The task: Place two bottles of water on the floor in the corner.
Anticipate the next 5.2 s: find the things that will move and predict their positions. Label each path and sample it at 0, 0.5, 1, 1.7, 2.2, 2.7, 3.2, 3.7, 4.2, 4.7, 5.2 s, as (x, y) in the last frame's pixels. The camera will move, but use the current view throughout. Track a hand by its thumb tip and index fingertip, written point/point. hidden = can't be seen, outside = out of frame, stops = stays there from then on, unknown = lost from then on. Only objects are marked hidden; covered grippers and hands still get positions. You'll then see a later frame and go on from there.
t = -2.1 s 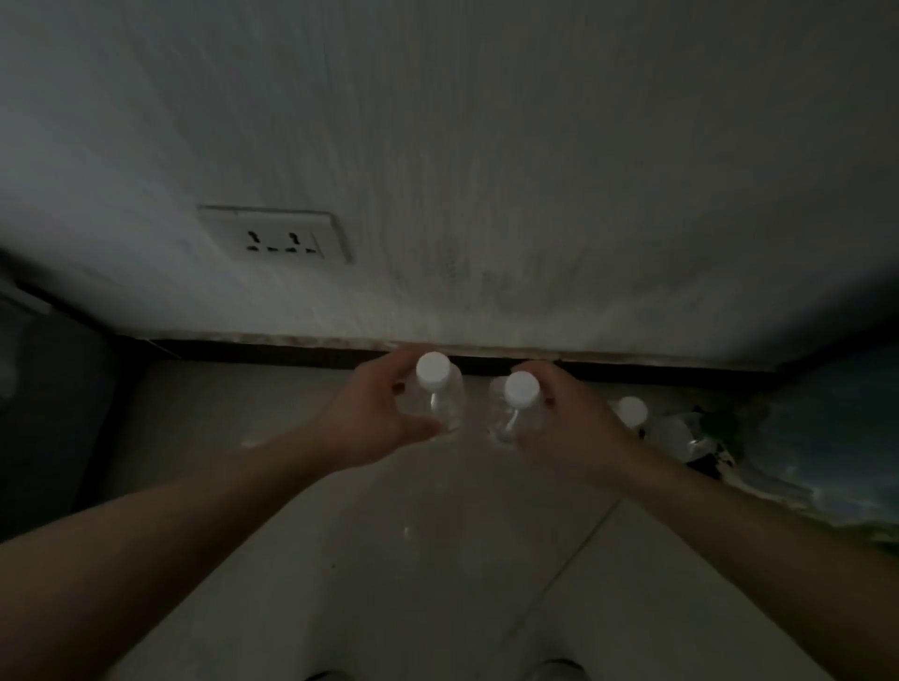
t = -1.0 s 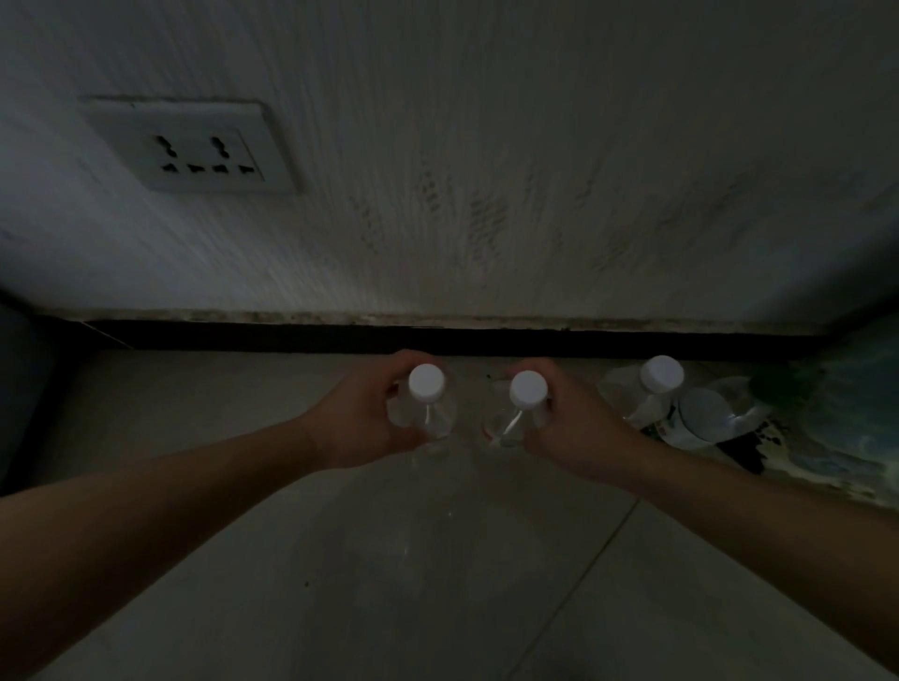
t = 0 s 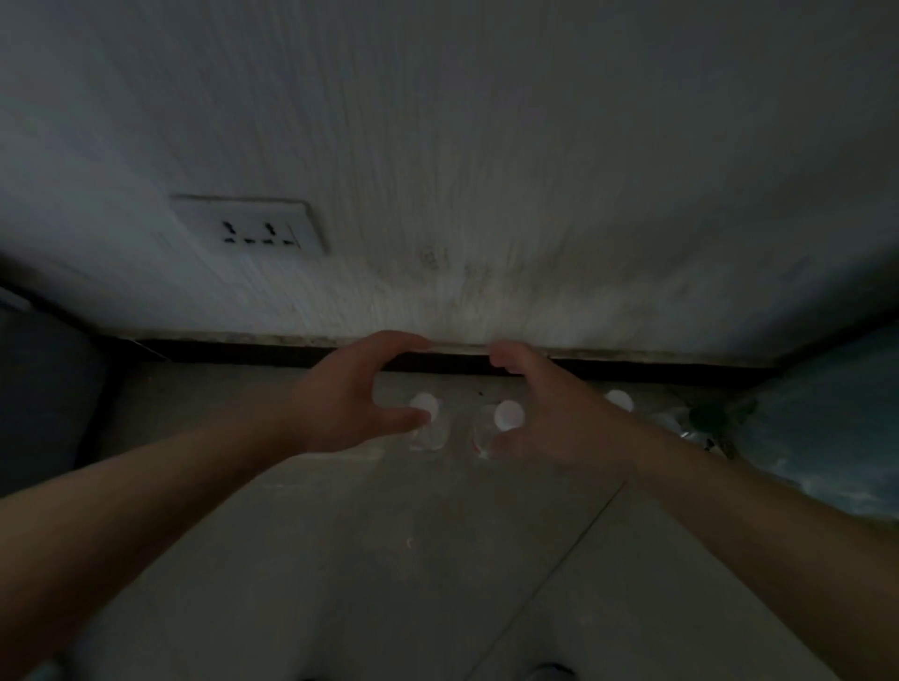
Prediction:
left hand: (431, 414)/(427, 338) (388, 120)/(380, 101) unknown
right hand: (479, 446)/(487, 344) (606, 225)/(584, 119) unknown

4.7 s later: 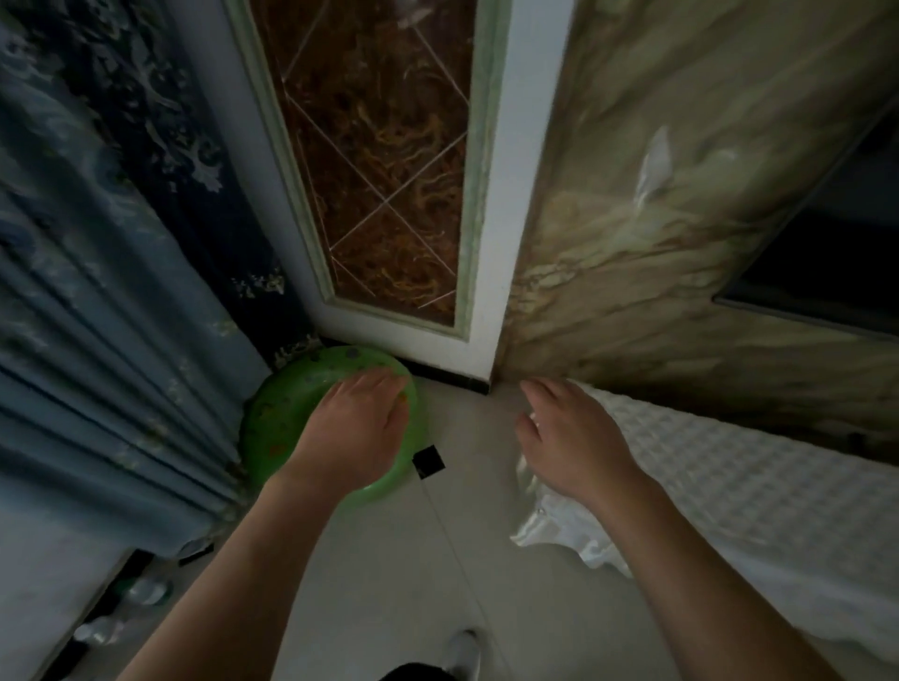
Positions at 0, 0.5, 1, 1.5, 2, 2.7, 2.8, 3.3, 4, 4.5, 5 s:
left hand: (398, 403)/(399, 388) (594, 405)/(570, 378) outside/(856, 463) outside outside outside outside outside outside outside outside
right hand: (522, 407)/(524, 378) (715, 432)/(708, 396) outside outside outside outside outside outside outside outside outside

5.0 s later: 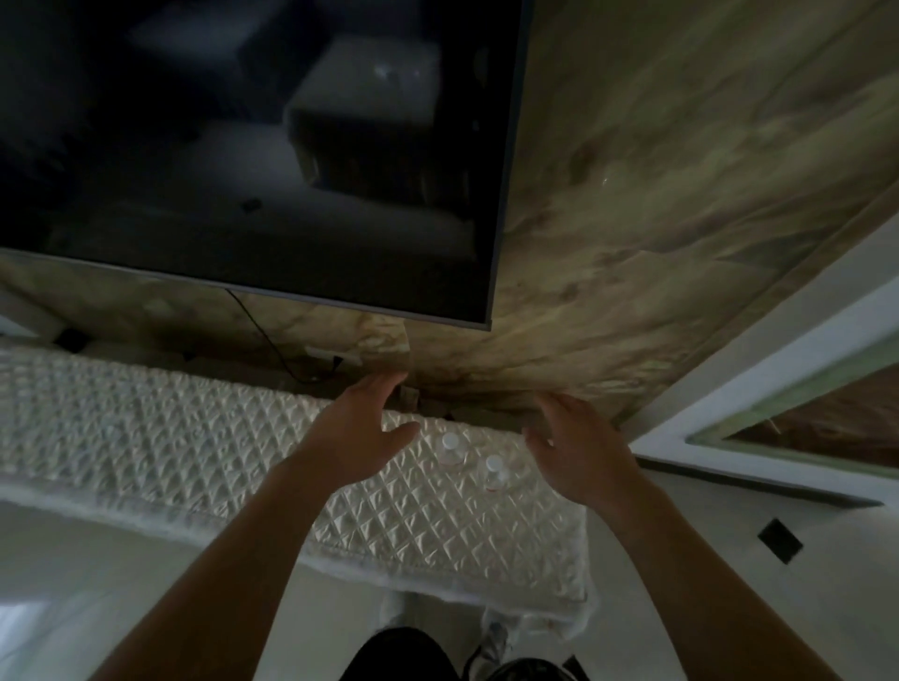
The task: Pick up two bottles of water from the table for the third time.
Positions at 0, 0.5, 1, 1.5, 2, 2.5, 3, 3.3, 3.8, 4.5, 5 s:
clear water bottle with white cap and red label: (451, 449) (451, 449) (451, 449) (452, 450) (450, 434) (424, 387) (308, 353) (229, 346) (18, 439) outside outside
clear water bottle with white cap and red label: (494, 473) (494, 473) (494, 473) (496, 471) (503, 458) (499, 407) (417, 357) (358, 338) (183, 368) outside outside
left hand: (421, 420)/(405, 364) (442, 460)/(431, 404) (449, 472)/(444, 422) (457, 469)/(450, 431) (460, 454)/(450, 415) (436, 412)/(421, 362) (329, 375)/(304, 307) (253, 362)/(216, 296) (76, 439)/outside outside outside
right hand: (526, 421)/(536, 388) (495, 455)/(527, 422) (477, 477)/(515, 449) (476, 481)/(504, 459) (483, 469)/(510, 445) (479, 423)/(510, 388) (402, 377)/(438, 320) (337, 359)/(367, 287) (172, 393)/(167, 311) outside outside

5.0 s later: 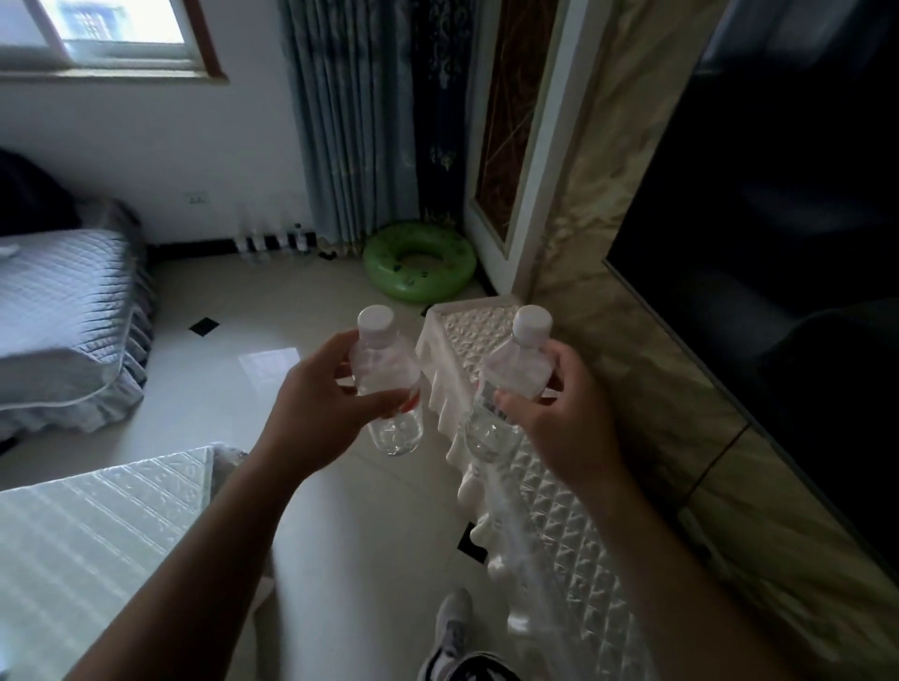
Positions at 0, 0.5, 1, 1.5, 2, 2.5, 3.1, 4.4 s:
clear water bottle with white cap and red label: (386, 382) (326, 243) (273, 165) (191, 118) (155, 95) (139, 72) (78, 55) (93, 66)
clear water bottle with white cap and red label: (510, 386) (414, 241) (346, 166) (263, 131) (220, 102) (191, 74) (130, 60) (126, 70)
left hand: (417, 401)/(386, 343) (345, 251)/(323, 226) (289, 174)/(270, 154) (203, 124)/(191, 109) (169, 105)/(155, 90) (150, 81)/(135, 69) (87, 62)/(75, 53) (102, 74)/(94, 67)
right hand: (494, 393)/(522, 345) (401, 245)/(420, 216) (339, 173)/(352, 150) (258, 138)/(270, 118) (218, 108)/(228, 96) (188, 77)/(195, 69) (127, 65)/(132, 56) (128, 75)/(127, 67)

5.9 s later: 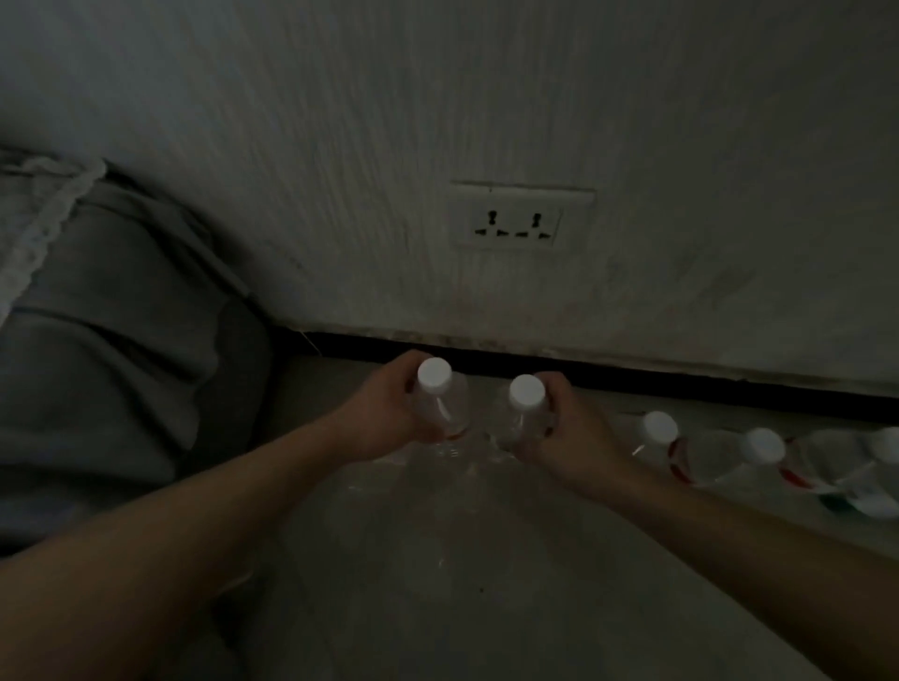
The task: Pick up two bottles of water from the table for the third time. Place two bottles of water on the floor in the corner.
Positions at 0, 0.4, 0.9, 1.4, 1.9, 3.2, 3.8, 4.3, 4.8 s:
clear water bottle with white cap and red label: (440, 402) (443, 413) (451, 420) (450, 422) (466, 417) (466, 417) (466, 417) (466, 417) hidden
clear water bottle with white cap and red label: (520, 416) (518, 433) (518, 426) (520, 423) (518, 441) (518, 441) (518, 441) (518, 441) hidden
clear water bottle with white cap and red label: (836, 461) (836, 461) (836, 461) (836, 461) (836, 461) (836, 461) (840, 475) (827, 458) (823, 437)
water bottle with green cap and green label: (864, 501) (864, 501) (864, 501) (864, 501) (864, 501) (864, 501) (882, 484) (879, 461) (875, 437)
left hand: (441, 437)/(442, 379) (442, 444)/(446, 388) (448, 450)/(454, 394) (459, 444)/(461, 359) (504, 388)/(498, 314) outside outside outside/(891, 425) (879, 428)/(894, 408)
right hand: (496, 442)/(519, 388) (502, 459)/(521, 411) (502, 456)/(518, 406) (502, 448)/(519, 366) (564, 405)/(565, 329) outside outside outside outside

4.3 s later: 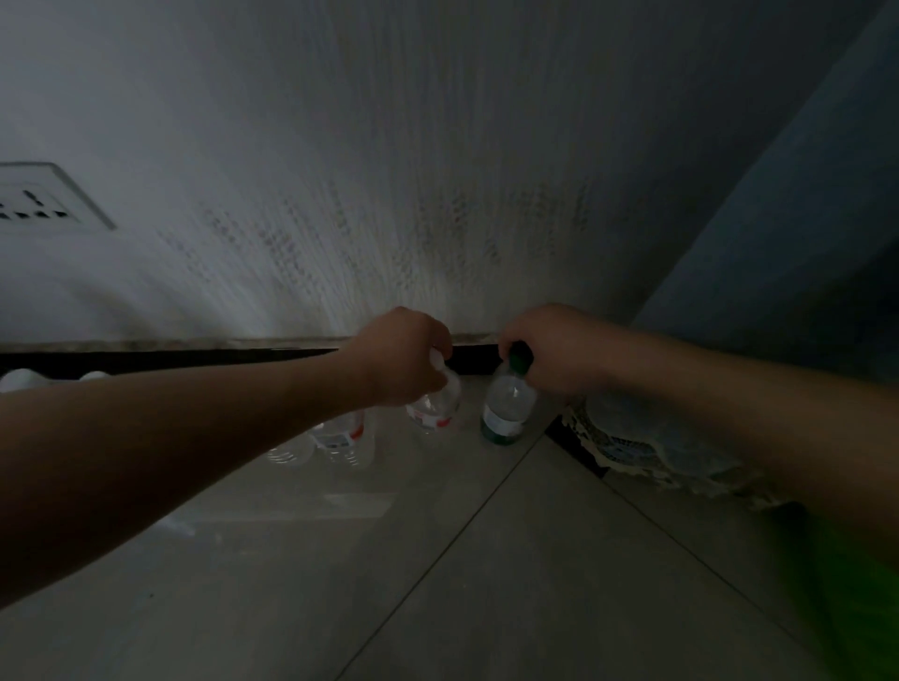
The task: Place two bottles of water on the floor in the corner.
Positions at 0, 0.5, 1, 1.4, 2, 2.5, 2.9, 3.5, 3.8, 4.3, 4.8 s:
clear water bottle with white cap and red label: (435, 396) (433, 378) (439, 378) (439, 381) (446, 376) (443, 379) (443, 385) (446, 372) (454, 362) (464, 357) (464, 355)
water bottle with green cap and green label: (508, 397) (507, 377) (504, 377) (505, 377) (503, 375) (503, 375) (504, 375) (508, 368) (508, 357) stops
left hand: (445, 374)/(447, 353) (428, 356)/(452, 339) (447, 357)/(464, 325) (472, 343)/(445, 326) (450, 346)/(463, 327) (449, 358)/(467, 329) (477, 347)/(442, 327) (454, 339)/(453, 317) (455, 335)/(465, 311) (461, 330)/(477, 312) (466, 329)/(480, 306)
right hand: (527, 374)/(500, 353) (512, 352)/(506, 331) (507, 353)/(504, 326) (512, 354)/(498, 323) (512, 353)/(500, 326) (512, 352)/(502, 330) (511, 353)/(500, 324) (515, 341)/(504, 313) (514, 332)/(505, 303) (513, 328)/(505, 301) (516, 327)/(507, 292)

